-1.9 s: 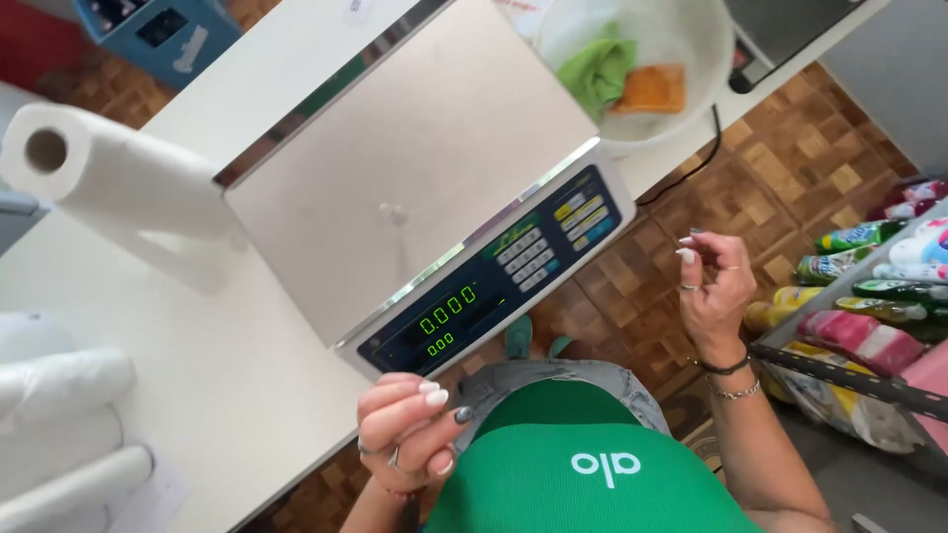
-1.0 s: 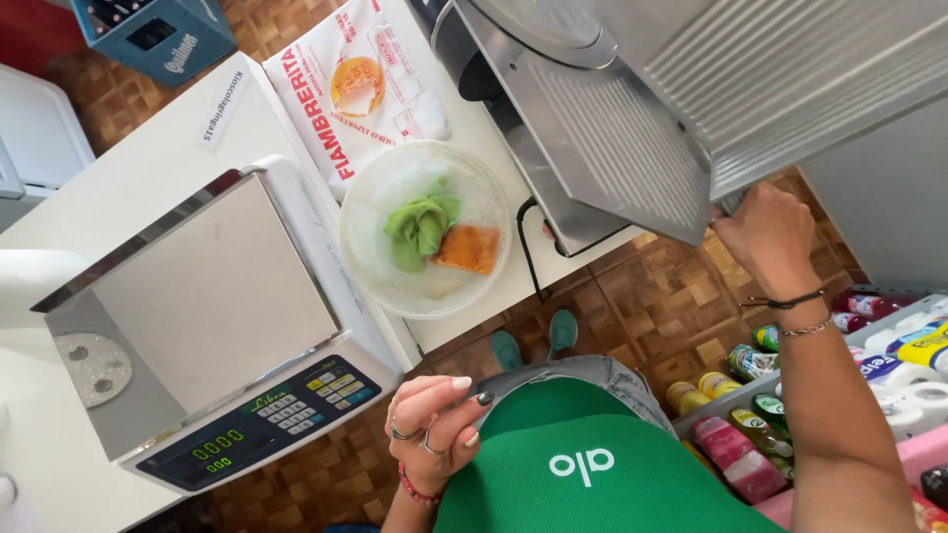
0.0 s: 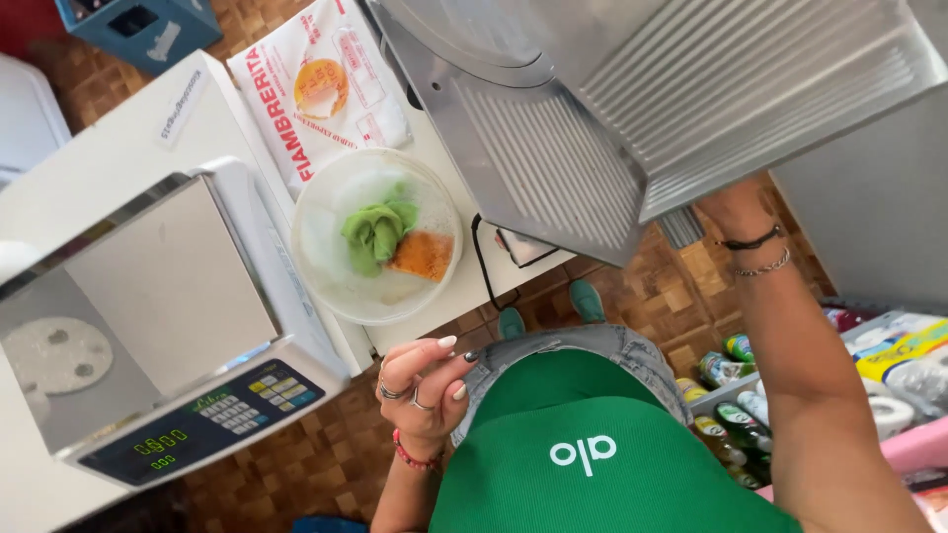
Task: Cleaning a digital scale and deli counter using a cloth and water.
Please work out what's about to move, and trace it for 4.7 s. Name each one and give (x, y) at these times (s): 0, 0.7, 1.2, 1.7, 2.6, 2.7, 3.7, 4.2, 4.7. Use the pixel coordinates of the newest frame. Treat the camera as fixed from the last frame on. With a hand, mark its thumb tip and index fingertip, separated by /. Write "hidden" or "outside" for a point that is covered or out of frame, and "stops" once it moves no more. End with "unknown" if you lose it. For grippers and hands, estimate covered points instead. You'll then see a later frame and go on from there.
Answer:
ribbed metal slicer carriage: (748, 92) outside outside outside hidden hidden hidden hidden hidden
orange and green sponge: (422, 255) (422, 255) (422, 255) (422, 255) hidden hidden (441, 208) (397, 212) (393, 196)
left hand: (451, 386)/(467, 359) (583, 358)/(582, 334) (525, 367)/(533, 349) (450, 367)/(460, 348) (410, 378)/(416, 370) (409, 378)/(415, 370) (399, 382)/(404, 374) (396, 389)/(400, 379) (386, 397)/(391, 390)
right hand: (780, 99)/(786, 99) outside outside (729, 77)/(723, 42) (455, 270)/(432, 246) (456, 269)/(433, 246) (452, 238)/(455, 230) (384, 240)/(367, 218) (397, 208)/(384, 208)

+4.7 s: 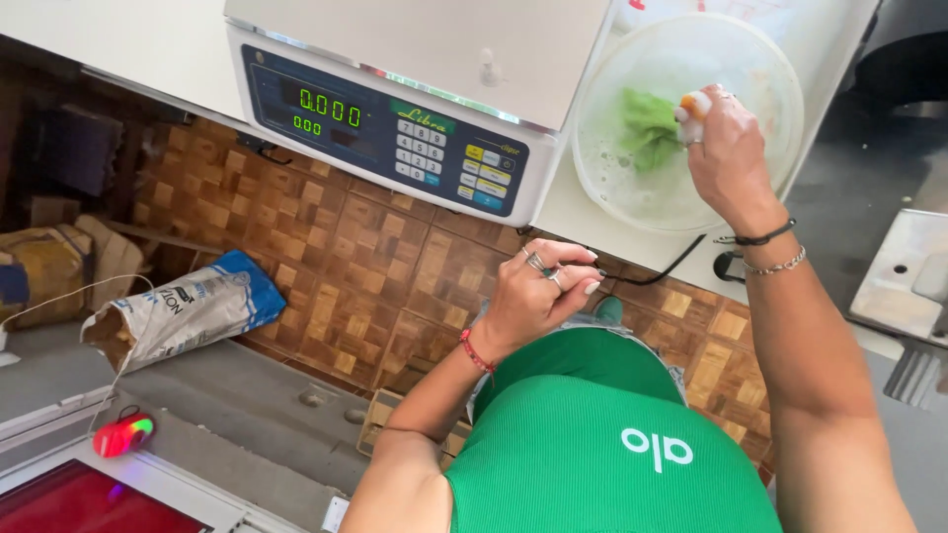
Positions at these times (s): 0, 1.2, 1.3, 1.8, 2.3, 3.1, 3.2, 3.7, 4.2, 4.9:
orange and green sponge: (693, 110) (701, 49) (644, 8) (515, 0) outside outside outside outside outside (416, 61)
left hand: (592, 279)/(595, 276) (436, 253)/(445, 247) (386, 231)/(395, 223) (201, 154)/(232, 156) (212, 139)/(243, 140) (192, 127)/(226, 130) (200, 128)/(231, 130) (199, 135)/(228, 136) (170, 148)/(204, 148) (193, 139)/(226, 141)
right hand: (707, 127)/(692, 114) (694, 51)/(684, 33) outside (487, 40)/(495, 16) (364, 31)/outside outside outside outside outside (419, 86)/(399, 75)

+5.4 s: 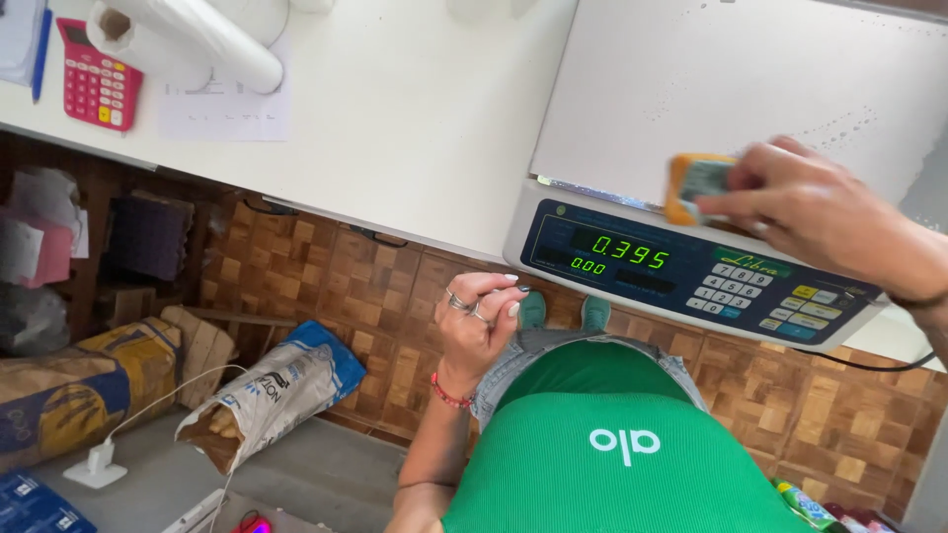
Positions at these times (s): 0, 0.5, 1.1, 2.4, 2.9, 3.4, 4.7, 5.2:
orange and green sponge: (699, 190) outside (870, 87) (653, 181) (584, 7) (929, 81) hidden (914, 235)
left hand: (510, 301)/(522, 294) (491, 303)/(504, 293) (543, 292)/(552, 287) (521, 303)/(531, 295) (481, 310)/(495, 300) (505, 299)/(517, 292) unknown
right hand: (730, 225)/(699, 208) outside (864, 86)/(881, 50) (681, 207)/(655, 196) (611, 14)/(593, 6) outside unknown

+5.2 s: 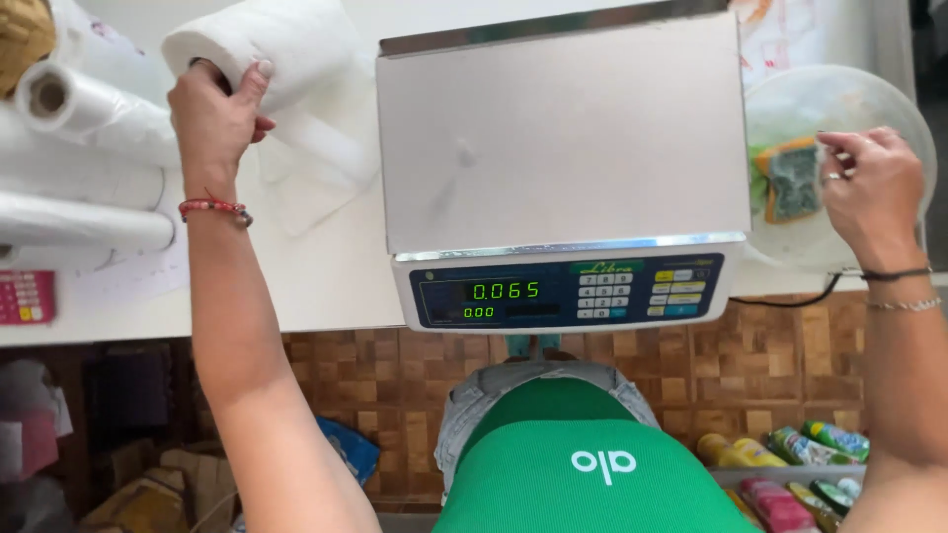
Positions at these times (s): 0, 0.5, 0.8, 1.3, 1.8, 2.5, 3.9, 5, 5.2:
orange and green sponge: (791, 179) hidden hidden hidden hidden hidden hidden hidden (746, 198)
white paper towel roll: (267, 56) (148, 151) (106, 227) (155, 230) (327, 334) (190, 247) (217, 133) stops
white paper towel sheet: hidden hidden hidden (221, 327) (324, 198) (372, 260) (485, 145) (386, 86) (416, 84)
left hand: (261, 56)/(242, 84) (112, 178)/(137, 157) (17, 290)/(62, 261) (40, 327)/(119, 280) (186, 332)/(251, 300) (111, 305)/(129, 296) (193, 193)/(154, 169) (235, 285)/(216, 266) (240, 285)/(224, 268)

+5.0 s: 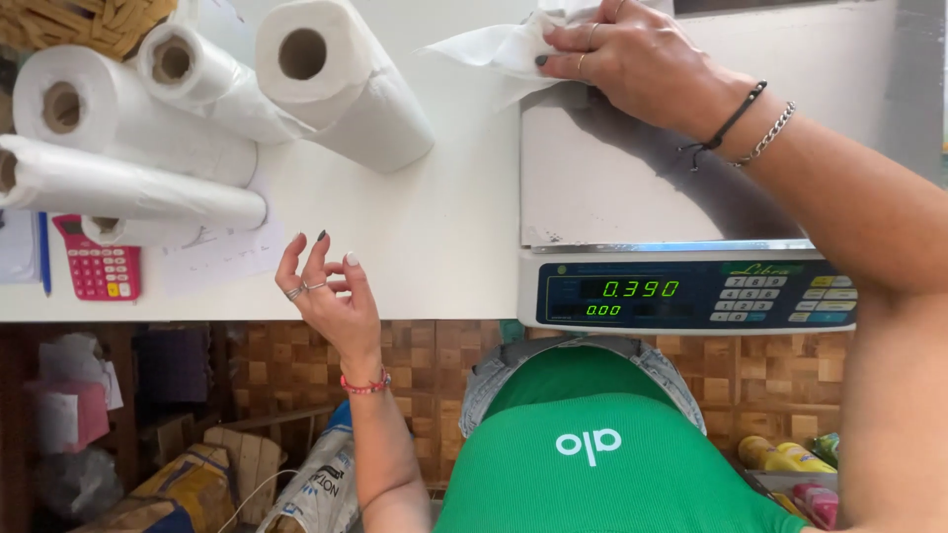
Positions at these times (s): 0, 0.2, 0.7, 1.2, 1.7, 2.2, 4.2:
white paper towel sheet: (518, 52) (547, 52) (835, 42) (870, 114) (822, 213) (474, 233) (734, 62)
left hand: (345, 258)/(327, 237) (349, 258)/(335, 239) (360, 266)/(352, 250) (340, 289)/(338, 274) (353, 279)/(358, 265) (350, 292)/(357, 277) (388, 280)/(393, 266)
right hand: (574, 73)/(551, 69) (615, 67)/(587, 62) (934, 45)/(872, 23) (930, 137)/(887, 134) (900, 228)/(844, 232) (534, 235)/(502, 236) (716, 84)/(728, 81)

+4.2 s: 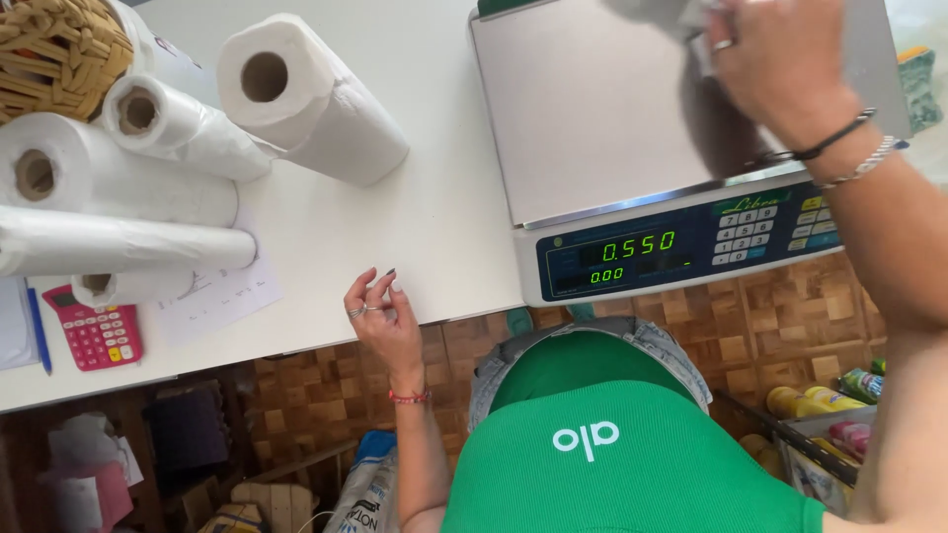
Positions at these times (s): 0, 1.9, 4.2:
white paper towel sheet: (684, 15) (814, 48) (562, 31)
right hand: (672, 39)/(683, 34) (882, 61)/(850, 41) (628, 18)/(618, 23)

